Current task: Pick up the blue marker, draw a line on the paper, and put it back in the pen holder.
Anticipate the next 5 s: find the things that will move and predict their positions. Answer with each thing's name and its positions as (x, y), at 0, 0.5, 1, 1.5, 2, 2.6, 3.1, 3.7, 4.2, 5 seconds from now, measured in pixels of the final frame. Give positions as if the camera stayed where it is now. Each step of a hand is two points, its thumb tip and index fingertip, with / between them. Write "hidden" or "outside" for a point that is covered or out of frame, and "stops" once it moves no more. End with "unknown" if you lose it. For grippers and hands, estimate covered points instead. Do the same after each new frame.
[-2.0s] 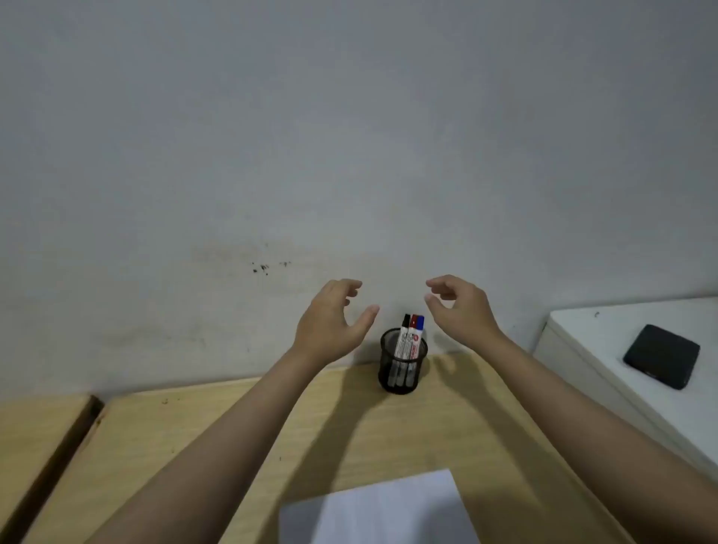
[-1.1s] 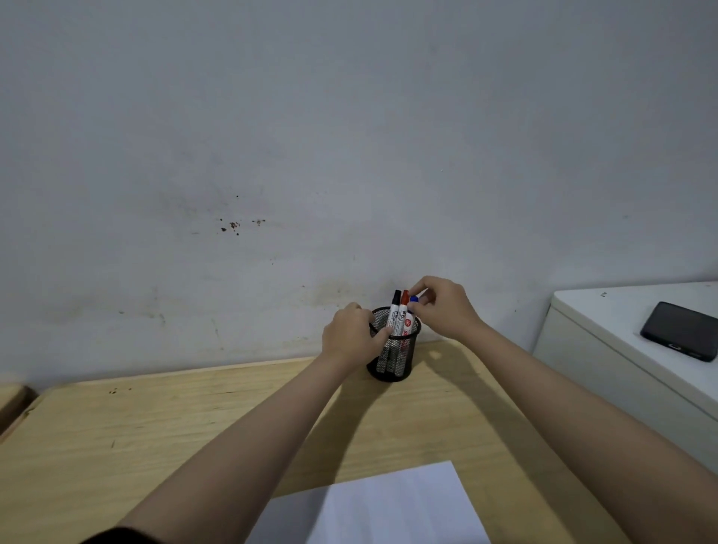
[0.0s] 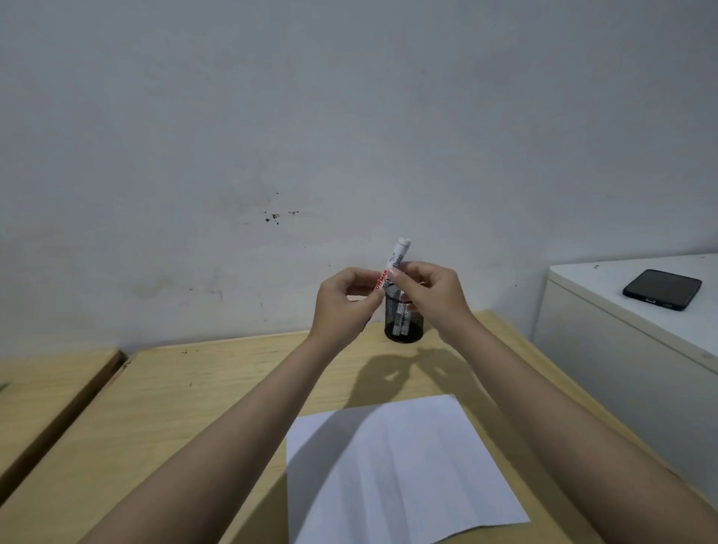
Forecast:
blue marker: (389, 268) (384, 290) (373, 330) (369, 358) (346, 369) (336, 402) (334, 406) (329, 408) (346, 394) (360, 367)
blue marker cap: (387, 300) (351, 318) (334, 355) (276, 384) (275, 397) (271, 401) (271, 401) (271, 401) (271, 401) (293, 365)
left hand: (381, 289)/(382, 280) (357, 319)/(356, 318) (335, 359)/(333, 367) (275, 385)/(280, 380) (279, 405)/(283, 392) (299, 453)/(289, 424) (298, 455)/(288, 422) (295, 455)/(287, 419) (296, 438)/(285, 418) (287, 365)/(290, 360)
right hand: (390, 269)/(389, 272) (374, 285)/(378, 300) (349, 334)/(345, 345) (342, 353)/(346, 359) (318, 370)/(322, 374) (306, 407)/(306, 408) (308, 414)/(307, 416) (303, 417)/(303, 420) (319, 396)/(316, 400) (332, 361)/(328, 363)

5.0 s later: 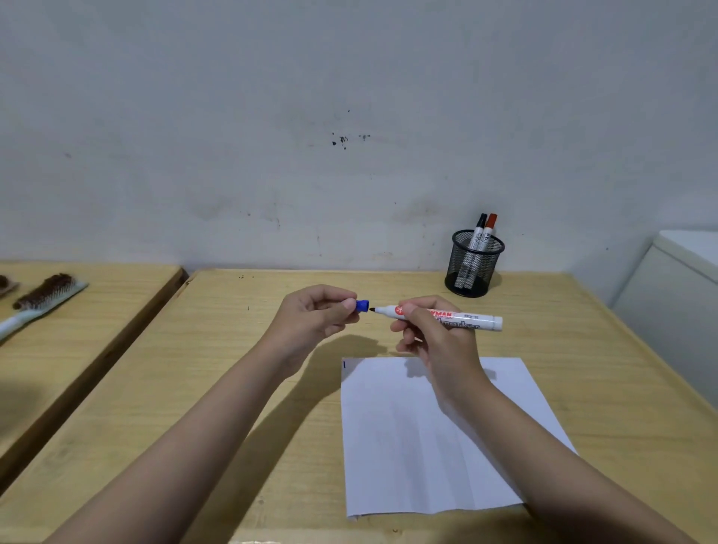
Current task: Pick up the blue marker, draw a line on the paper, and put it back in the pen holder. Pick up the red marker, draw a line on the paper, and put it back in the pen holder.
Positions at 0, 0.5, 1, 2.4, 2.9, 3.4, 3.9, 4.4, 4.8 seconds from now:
blue marker: (435, 317) (449, 292) (452, 263) (488, 246) (466, 258) stops
red marker: (480, 250) (480, 250) (480, 250) (480, 250) (491, 203) (419, 247) (442, 234) (449, 234) (527, 209)
blue marker cap: (360, 305) (388, 293) (428, 250) (497, 217) (472, 234) stops
red marker cap: (490, 220) (490, 220) (490, 220) (490, 220) (532, 173) (454, 277) (430, 275) (404, 273) (360, 306)
left hand: (353, 304)/(356, 299) (379, 292)/(385, 289) (428, 246)/(430, 246) (479, 242)/(458, 237) (476, 220)/(463, 224) (434, 261)/(419, 256) (422, 268)/(421, 258) (413, 276)/(417, 275) (356, 299)/(367, 317)
right hand: (402, 307)/(399, 308) (410, 281)/(405, 287) (432, 265)/(437, 253) (484, 227)/(485, 218) (518, 182)/(532, 163) (451, 277)/(458, 282) (428, 229)/(431, 243) (418, 241)/(413, 263) (496, 202)/(482, 213)

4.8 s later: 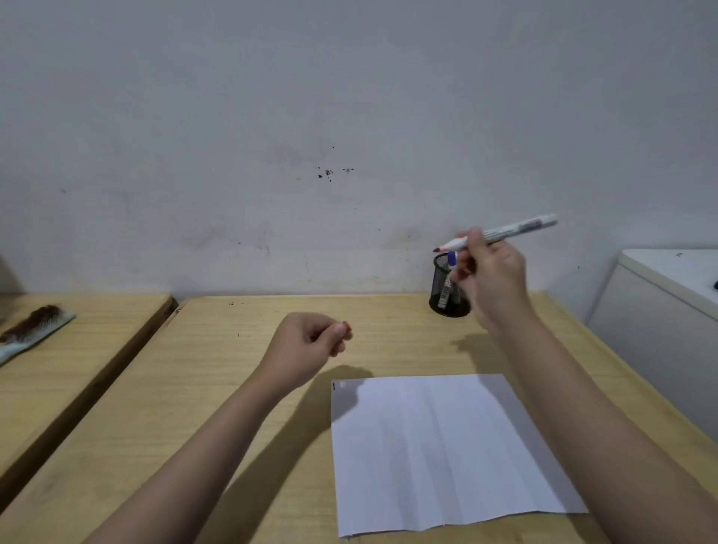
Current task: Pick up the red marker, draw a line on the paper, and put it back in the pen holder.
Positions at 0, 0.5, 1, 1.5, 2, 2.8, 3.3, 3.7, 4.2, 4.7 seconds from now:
red marker: (494, 234) (390, 340) (382, 359) (385, 362) (379, 367) (380, 368) (405, 358) (424, 338) (427, 323) (432, 312)
red marker cap: (347, 328) (317, 362) (323, 356) (323, 355) (323, 355) (323, 355) (323, 349) (346, 326) (368, 326) (376, 317)
left hand: (342, 321)/(353, 338) (323, 367)/(319, 363) (318, 354)/(325, 352) (321, 358)/(312, 343) (340, 406)/(338, 379) (339, 403)/(339, 380) (326, 350)/(336, 344) (340, 330)/(342, 322) (361, 329)/(365, 321) (371, 320)/(375, 312)
right hand: (468, 228)/(455, 238) (359, 343)/(359, 346) (352, 364)/(352, 366) (355, 366)/(355, 369) (349, 372)/(351, 375) (353, 378)/(352, 379) (374, 354)/(374, 356) (392, 330)/(392, 329) (396, 318)/(393, 321) (395, 311)/(393, 312)

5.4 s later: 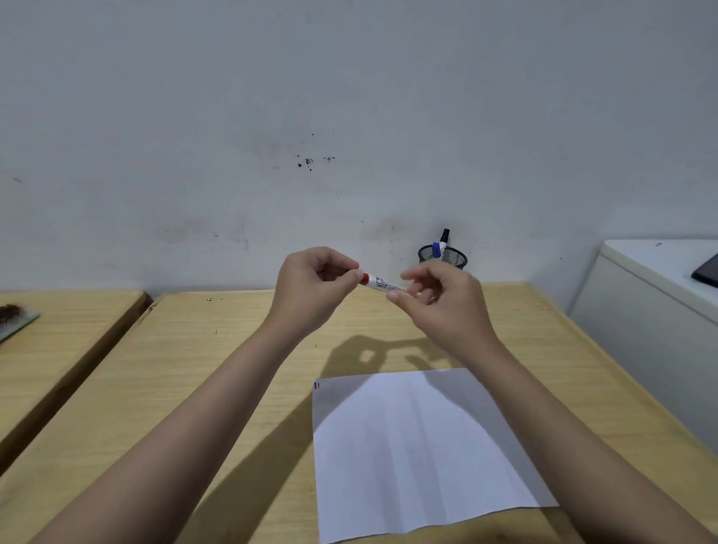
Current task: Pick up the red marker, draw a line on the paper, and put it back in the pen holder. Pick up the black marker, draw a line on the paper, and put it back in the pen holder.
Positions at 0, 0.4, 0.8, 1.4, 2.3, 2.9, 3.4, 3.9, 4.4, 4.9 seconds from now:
red marker: (396, 288) (456, 246) (466, 235) (450, 253) (440, 261) stops
black marker: (442, 252) (442, 252) (442, 252) (442, 252) (443, 222) (389, 254) (408, 270) (415, 280) (439, 293) (409, 320)
red marker cap: (362, 278) (462, 214) (484, 211) (449, 227) (440, 235) stops
black marker cap: (444, 236) (444, 236) (444, 236) (444, 236) (456, 202) (414, 287) (391, 296) (365, 306) (303, 341) (302, 352)
left hand: (363, 271)/(361, 272) (407, 234)/(397, 233) (446, 257)/(428, 245) (443, 259)/(422, 247) (446, 266)/(429, 251) (402, 268)/(399, 258) (377, 300)/(373, 293) (362, 310)/(368, 312) (300, 339)/(307, 332) (304, 351)/(293, 337)
right hand: (389, 292)/(399, 283) (451, 237)/(458, 241) (470, 228)/(475, 228) (447, 229)/(451, 218) (455, 194)/(454, 188) (415, 294)/(422, 291) (400, 266)/(397, 282) (389, 279)/(377, 294) (411, 294)/(400, 303) (376, 326)/(372, 331)

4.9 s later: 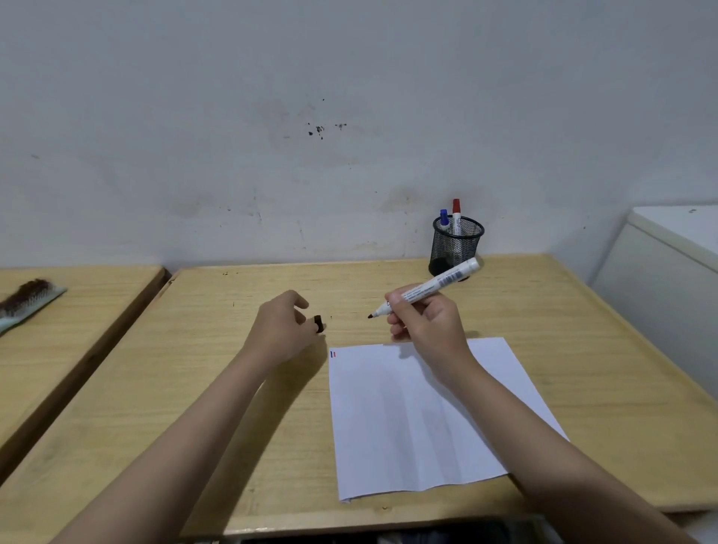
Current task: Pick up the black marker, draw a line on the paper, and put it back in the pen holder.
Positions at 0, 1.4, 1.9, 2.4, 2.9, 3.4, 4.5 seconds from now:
black marker: (425, 289) (385, 337) (404, 325) (431, 299) (433, 282) (419, 264) (470, 234)
black marker cap: (319, 323) (319, 323) (317, 321) (349, 295) (369, 285) (379, 260) (475, 206)
left hand: (319, 322)/(308, 308) (342, 373)/(335, 348) (316, 324)/(327, 314) (345, 300)/(347, 290) (366, 291)/(369, 278) (382, 261)/(382, 254) (470, 234)/(442, 225)
right hand: (391, 296)/(388, 301) (356, 343)/(351, 343) (374, 324)/(369, 323) (398, 291)/(402, 293) (390, 280)/(395, 282) (407, 272)/(410, 249) (469, 228)/(474, 229)

